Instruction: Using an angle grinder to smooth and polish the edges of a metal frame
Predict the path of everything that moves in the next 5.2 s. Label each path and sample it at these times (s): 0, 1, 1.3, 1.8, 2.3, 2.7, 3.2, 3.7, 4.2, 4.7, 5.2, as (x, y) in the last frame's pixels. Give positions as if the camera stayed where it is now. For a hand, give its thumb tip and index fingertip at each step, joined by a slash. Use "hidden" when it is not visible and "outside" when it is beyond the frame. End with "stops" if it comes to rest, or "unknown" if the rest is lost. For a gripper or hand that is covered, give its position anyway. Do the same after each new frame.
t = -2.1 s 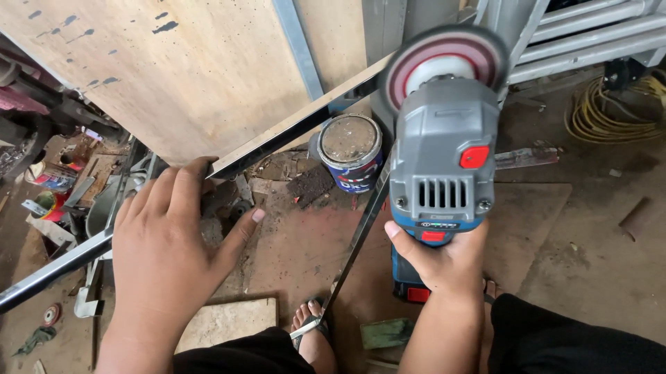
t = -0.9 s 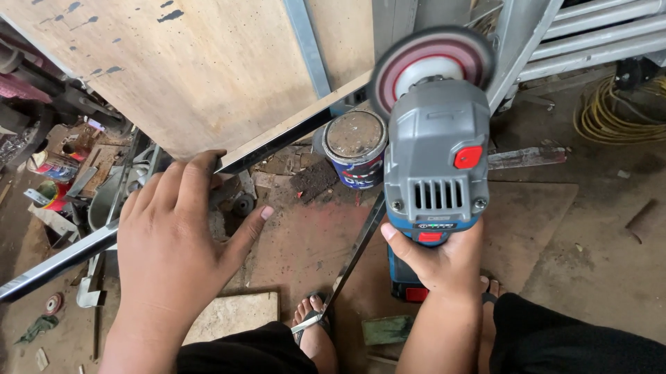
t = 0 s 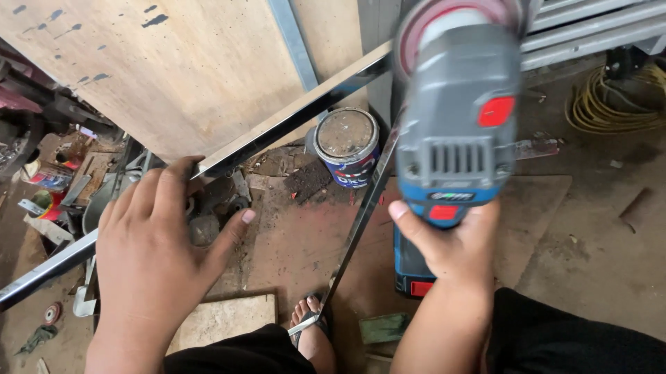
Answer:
blue and grey cordless angle grinder: (456, 133) (418, 158) (418, 160) (405, 171) (410, 173) (387, 184) (413, 167) (447, 151) (463, 139) (412, 164) (398, 169)
right hand: (399, 204)/(434, 162) (386, 220)/(407, 201) (386, 224)/(405, 204) (375, 230)/(399, 209) (378, 226)/(400, 211) (367, 232)/(392, 200) (384, 227)/(404, 208) (398, 219)/(425, 183) (405, 209)/(435, 172) (380, 225)/(399, 203) (366, 230)/(385, 203)

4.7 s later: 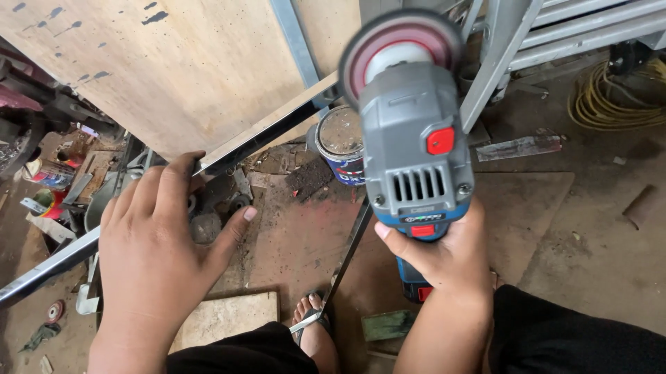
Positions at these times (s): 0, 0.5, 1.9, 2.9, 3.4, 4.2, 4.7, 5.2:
blue and grey cordless angle grinder: (416, 159) (401, 164) (454, 158) (407, 176) (409, 174) (409, 172) (379, 186) (399, 174)
right hand: (383, 221)/(402, 199) (370, 226)/(389, 199) (393, 223)/(419, 188) (387, 253)/(347, 221) (400, 246)/(336, 217) (396, 245)/(336, 218) (372, 256)/(321, 224) (387, 247)/(326, 222)

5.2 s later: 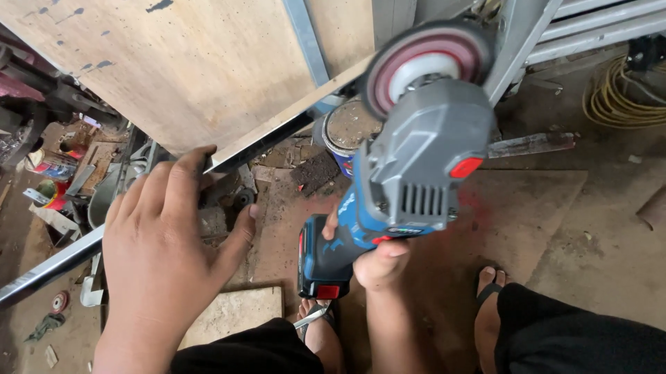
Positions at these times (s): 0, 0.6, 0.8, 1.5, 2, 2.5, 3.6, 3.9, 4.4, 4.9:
blue and grey cordless angle grinder: (416, 177) (426, 171) (394, 188) (386, 189) (416, 171) (428, 164) (503, 174) (501, 165) (497, 154) (450, 160)
right hand: (404, 254)/(338, 224) (411, 247)/(343, 218) (386, 259)/(333, 221) (373, 262)/(334, 225) (388, 248)/(348, 224) (407, 244)/(354, 224) (513, 254)/(431, 176) (507, 239)/(423, 172) (487, 225)/(397, 200) (419, 239)/(362, 225)

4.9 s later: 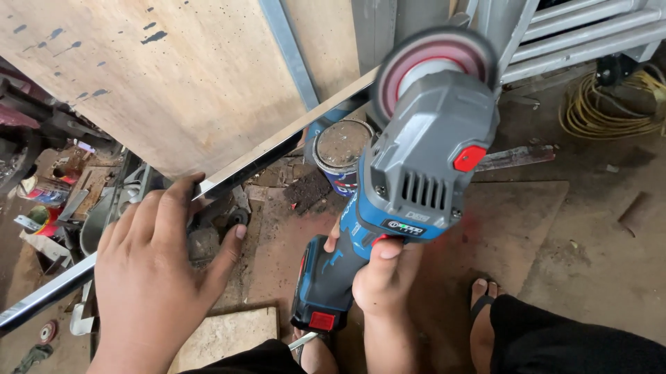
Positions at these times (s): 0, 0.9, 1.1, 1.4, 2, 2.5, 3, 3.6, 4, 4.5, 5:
blue and grey cordless angle grinder: (416, 175) (357, 207) (346, 211) (361, 201) (351, 202) (291, 225) (418, 189) (531, 209) (496, 200) (473, 182) (481, 148)
shiny metal tube frame: (264, 152) (257, 151) (255, 149) (257, 147) (251, 147) (218, 167) (260, 145) (270, 133) (268, 106) (272, 127) (277, 145)
left hand: (237, 226)/(198, 180) (233, 220)/(194, 179) (233, 219)/(194, 176) (231, 218)/(194, 175) (225, 214)/(192, 174) (224, 213)/(193, 170) (227, 215)/(192, 173) (224, 212)/(186, 176) (220, 191)/(186, 156) (227, 213)/(187, 175) (233, 235)/(190, 188)
right hand: (387, 247)/(342, 237) (343, 280)/(322, 244) (335, 281)/(313, 257) (342, 273)/(326, 239) (337, 275)/(316, 246) (296, 296)/(293, 288) (415, 264)/(359, 238) (557, 272)/(468, 205) (508, 249)/(431, 234) (479, 252)/(409, 236) (480, 229)/(425, 198)

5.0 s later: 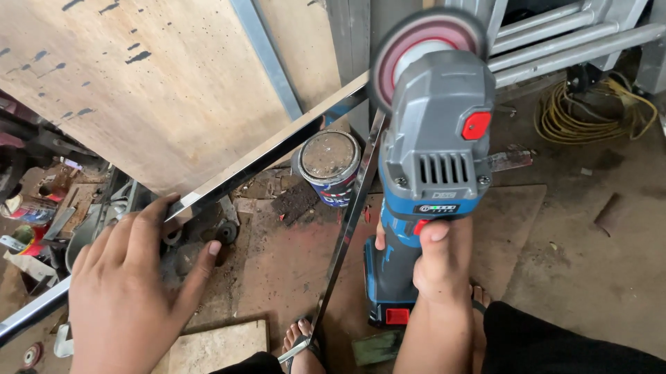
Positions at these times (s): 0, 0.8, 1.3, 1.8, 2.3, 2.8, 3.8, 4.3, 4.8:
blue and grey cordless angle grinder: (435, 156) (402, 172) (423, 165) (376, 191) (376, 197) (360, 208) (365, 204) (437, 178) (412, 178)
shiny metal tube frame: (254, 158) (245, 162) (248, 159) (238, 165) (238, 167) (238, 169) (237, 166) (243, 160) (244, 165)
right hand: (433, 230)/(392, 204) (410, 245)/(378, 228) (425, 234)/(384, 200) (384, 262)/(365, 245) (386, 264)/(366, 238) (380, 268)/(369, 241) (381, 266)/(368, 243) (436, 244)/(420, 182) (412, 249)/(392, 188)

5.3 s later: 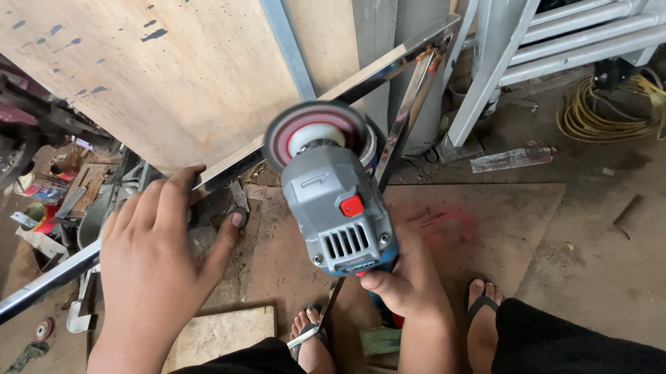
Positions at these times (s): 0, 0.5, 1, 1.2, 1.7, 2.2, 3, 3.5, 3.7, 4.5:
blue and grey cordless angle grinder: (338, 218) (333, 210) (375, 210) (381, 203) (373, 187) (337, 200) (343, 193) (310, 210) (319, 206) (339, 190)
shiny metal tube frame: (241, 161) (239, 156) (262, 131) (263, 132) (261, 134) (253, 138) (253, 136) (237, 147) (241, 142) (240, 138)
left hand: (231, 212)/(197, 173) (232, 209)/(198, 165) (229, 205)/(199, 155) (232, 204)/(201, 157) (235, 201)/(202, 155) (232, 202)/(201, 155) (229, 200)/(193, 154) (210, 199)/(195, 157) (214, 200)/(193, 151) (218, 198)/(181, 159)
right hand: (367, 275)/(353, 228) (351, 273)/(333, 257) (378, 283)/(321, 241) (387, 263)/(329, 204) (372, 242)/(308, 228) (338, 262)/(295, 234) (327, 259)/(310, 234) (304, 272)/(294, 248) (313, 269)/(298, 250) (325, 255)/(312, 227)

